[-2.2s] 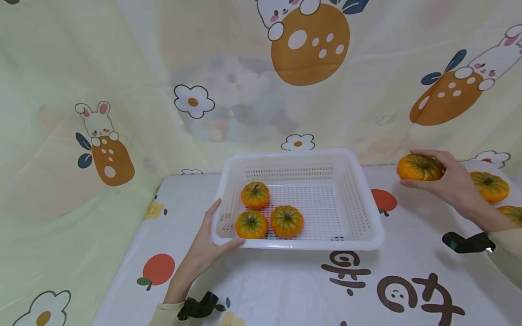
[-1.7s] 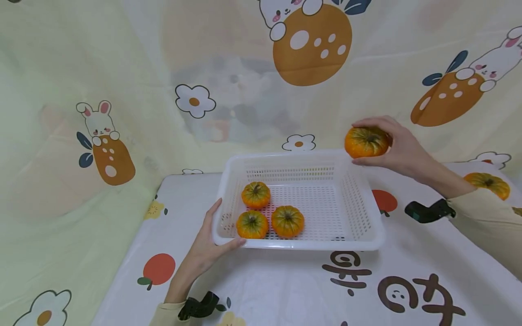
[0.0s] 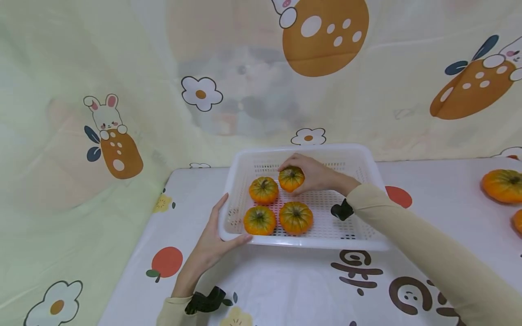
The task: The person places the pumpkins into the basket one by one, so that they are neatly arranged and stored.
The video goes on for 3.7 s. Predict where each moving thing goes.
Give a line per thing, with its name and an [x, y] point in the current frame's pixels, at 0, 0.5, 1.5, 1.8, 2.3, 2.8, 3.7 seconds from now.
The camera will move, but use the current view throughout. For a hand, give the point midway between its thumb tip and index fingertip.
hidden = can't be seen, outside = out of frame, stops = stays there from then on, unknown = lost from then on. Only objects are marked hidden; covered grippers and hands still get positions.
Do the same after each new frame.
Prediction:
small orange pumpkin: [291, 178] [290, 185] [288, 186] [287, 186] [288, 187] [292, 188] [294, 191]
right hand: [292, 183] [291, 188] [289, 190] [289, 190] [290, 189] [291, 184] [364, 200]

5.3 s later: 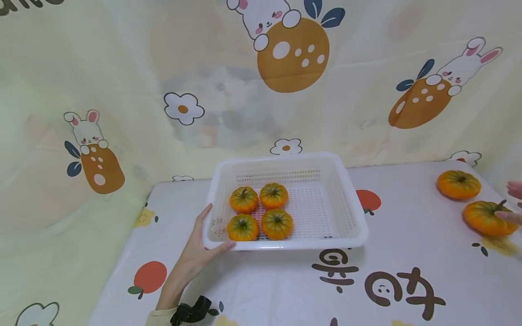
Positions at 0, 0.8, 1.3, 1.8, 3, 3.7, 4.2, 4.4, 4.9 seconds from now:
small orange pumpkin: [489, 219] hidden hidden [481, 211] [331, 181] [302, 185] [299, 193] [296, 201] [301, 210]

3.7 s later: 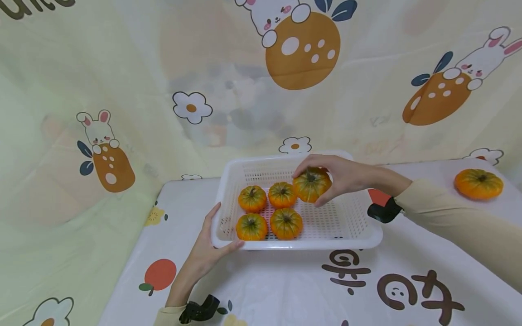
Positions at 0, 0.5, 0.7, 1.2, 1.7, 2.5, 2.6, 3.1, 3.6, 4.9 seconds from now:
small orange pumpkin: [312, 185] [308, 193] [306, 201] [310, 210] [311, 214] [319, 216] stops
right hand: [310, 190] [308, 198] [307, 207] [313, 218] [314, 221] [316, 221] [316, 222] [318, 208] [378, 172] [490, 161]

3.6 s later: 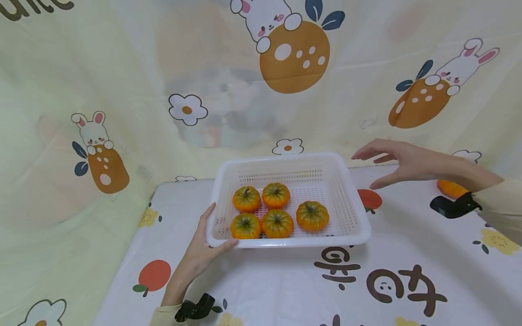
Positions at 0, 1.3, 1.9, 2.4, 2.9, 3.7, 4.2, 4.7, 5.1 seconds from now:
small orange pumpkin: [454, 187] [454, 187] [454, 187] [447, 182] [420, 170] [356, 142] [304, 137] [295, 166] [298, 176]
right hand: [366, 171] [469, 161] [454, 169] [449, 174] unknown

